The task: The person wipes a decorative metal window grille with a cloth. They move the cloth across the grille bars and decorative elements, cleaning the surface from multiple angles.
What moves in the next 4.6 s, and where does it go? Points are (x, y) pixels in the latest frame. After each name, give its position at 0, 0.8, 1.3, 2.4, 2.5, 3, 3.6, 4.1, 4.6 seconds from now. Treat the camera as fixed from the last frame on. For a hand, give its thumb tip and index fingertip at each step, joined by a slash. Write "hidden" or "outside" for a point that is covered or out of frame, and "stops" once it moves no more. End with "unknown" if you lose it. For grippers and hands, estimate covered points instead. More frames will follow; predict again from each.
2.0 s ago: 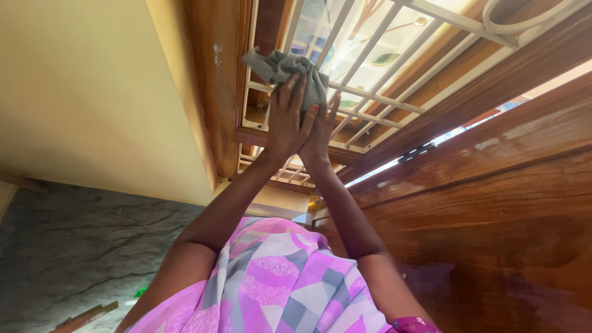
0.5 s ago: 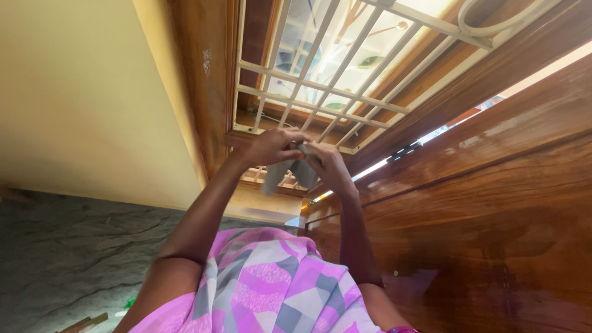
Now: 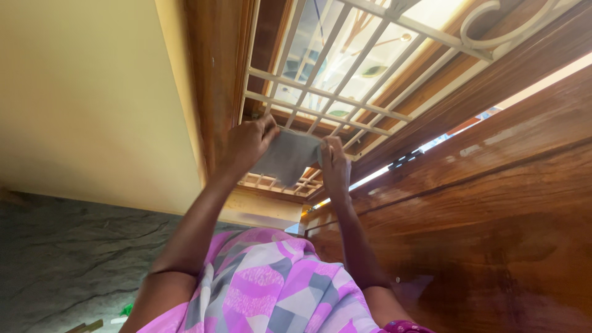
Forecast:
grey cleaning cloth: (289, 155) (277, 96) (339, 108) (283, 87) (305, 93) (394, 110) (254, 72) (282, 82) (382, 108)
left hand: (279, 129)/(272, 127) (285, 106)/(274, 86) (341, 134)/(343, 120) (281, 114)/(281, 89) (299, 119)/(305, 97) (373, 136)/(386, 118) (252, 110)/(252, 85) (275, 117)/(280, 94) (357, 145)/(370, 123)
right hand: (325, 145)/(323, 143) (315, 124)/(325, 101) (343, 144)/(346, 139) (290, 112)/(295, 90) (309, 119)/(318, 99) (371, 127)/(403, 115) (262, 103)/(265, 82) (286, 108)/(293, 87) (363, 125)/(391, 115)

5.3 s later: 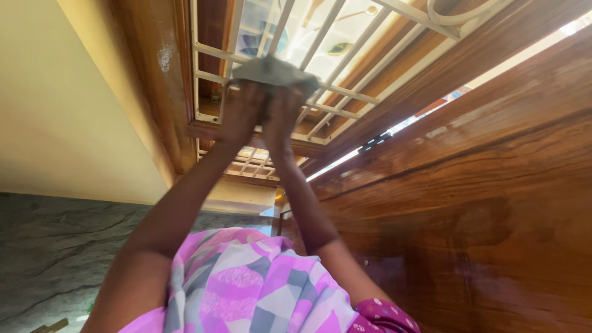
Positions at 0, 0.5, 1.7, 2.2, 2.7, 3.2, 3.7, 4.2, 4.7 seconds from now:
grey cleaning cloth: (273, 76) (224, 63) (317, 90) (220, 59) (291, 83) (335, 110) (258, 98) (241, 90) (320, 107)
left hand: (259, 104)/(265, 79) (226, 94)/(222, 68) (300, 117)/(309, 98) (215, 92)/(214, 67) (279, 114)/(286, 91) (311, 129)/(326, 112) (244, 120)/(246, 98) (238, 122)/(239, 99) (312, 133)/(318, 119)
right hand: (275, 100)/(279, 83) (236, 91)/(239, 71) (304, 103)/(324, 91) (227, 92)/(233, 64) (295, 101)/(303, 87) (327, 119)/(351, 110) (254, 119)/(262, 99) (242, 122)/(250, 101) (314, 123)/(332, 109)

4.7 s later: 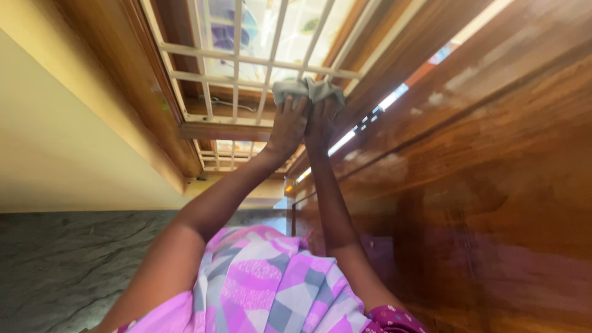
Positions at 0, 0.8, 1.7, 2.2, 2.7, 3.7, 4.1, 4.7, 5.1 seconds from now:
grey cleaning cloth: (308, 92) (285, 98) (208, 81) (213, 84) (324, 105) (202, 84) (303, 96) (294, 91) (231, 92)
left hand: (302, 120)/(306, 104) (280, 123)/(282, 110) (207, 108)/(206, 82) (219, 112)/(210, 86) (304, 130)/(311, 109) (206, 115)/(198, 89) (296, 119)/(300, 108) (280, 119)/(285, 101) (224, 107)/(209, 90)
right hand: (305, 110)/(320, 92) (282, 121)/(296, 106) (220, 101)/(219, 87) (223, 112)/(225, 95) (326, 116)/(339, 106) (215, 112)/(212, 89) (301, 117)/(320, 98) (286, 109)/(299, 92) (245, 107)/(241, 90)

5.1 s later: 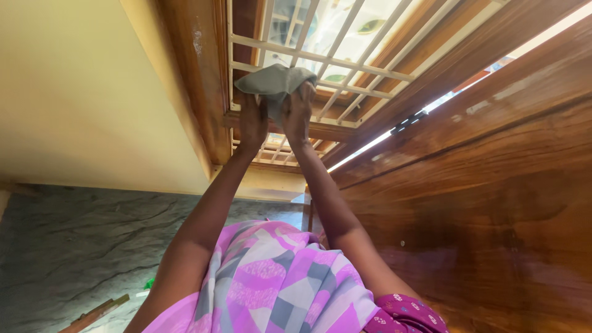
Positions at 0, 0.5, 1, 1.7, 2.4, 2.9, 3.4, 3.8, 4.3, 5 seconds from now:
grey cleaning cloth: (276, 85) (277, 106) (255, 94) (254, 110) (282, 97) (271, 116) (305, 109) (315, 111) (326, 107) (342, 141)
left hand: (266, 99)/(253, 81) (261, 101)/(257, 86) (274, 88)/(271, 79) (253, 120)/(252, 111) (289, 102)/(288, 99) (274, 122)/(277, 119) (313, 109)/(313, 104) (336, 123)/(336, 109) (281, 98)/(262, 83) (261, 71)/(258, 59)
right hand: (288, 101)/(287, 84) (293, 114)/(296, 104) (310, 89)/(311, 80) (315, 86)/(311, 81) (310, 82)/(305, 80) (309, 94)/(307, 88) (300, 138)/(294, 135) (311, 128)/(320, 120) (315, 107)/(318, 100) (356, 147)/(356, 139)

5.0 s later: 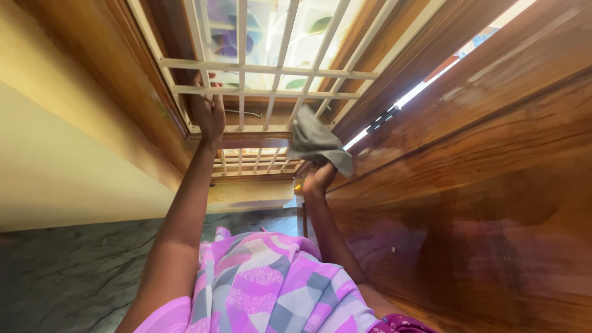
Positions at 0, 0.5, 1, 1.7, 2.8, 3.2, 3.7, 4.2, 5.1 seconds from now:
grey cleaning cloth: (317, 143) (315, 117) (317, 108) (288, 110) (331, 138) (316, 121) (321, 132) (288, 122) (330, 148)
right hand: (332, 148)/(332, 139) (311, 114)/(313, 107) (315, 103)/(324, 93) (283, 107)/(288, 98) (344, 133)/(346, 126) (310, 116)/(315, 106) (318, 125)/(329, 118) (284, 118)/(290, 110) (336, 140)/(341, 134)

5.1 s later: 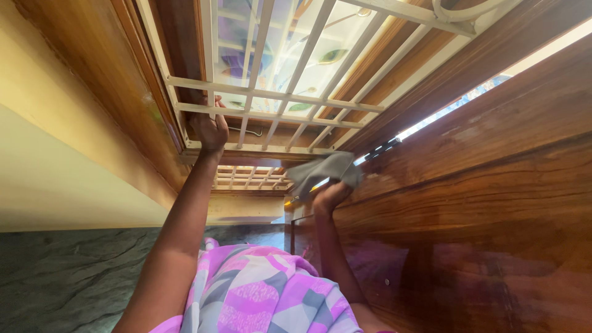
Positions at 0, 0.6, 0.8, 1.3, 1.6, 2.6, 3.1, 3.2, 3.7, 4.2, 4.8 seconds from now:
grey cleaning cloth: (326, 172) (324, 136) (327, 131) (308, 138) (288, 138) (316, 140) (290, 146) (288, 148) (266, 143) (281, 142) (245, 134)
left hand: (215, 104)/(219, 98) (215, 103)/(218, 97) (215, 103)/(218, 98) (216, 103)/(219, 98) (216, 103)/(217, 97) (220, 105)/(224, 100) (226, 118)/(230, 117) (227, 119)/(231, 116) (227, 118)/(227, 112) (231, 121)/(231, 116) (220, 145)/(205, 126)
right hand: (332, 165)/(338, 159) (316, 134)/(325, 124) (317, 135)/(327, 125) (301, 143)/(303, 134) (287, 142)/(293, 133) (317, 141)/(321, 133) (303, 130)/(302, 126) (299, 137)/(298, 132) (275, 130)/(273, 129) (279, 138)/(280, 129) (251, 128)/(250, 124)

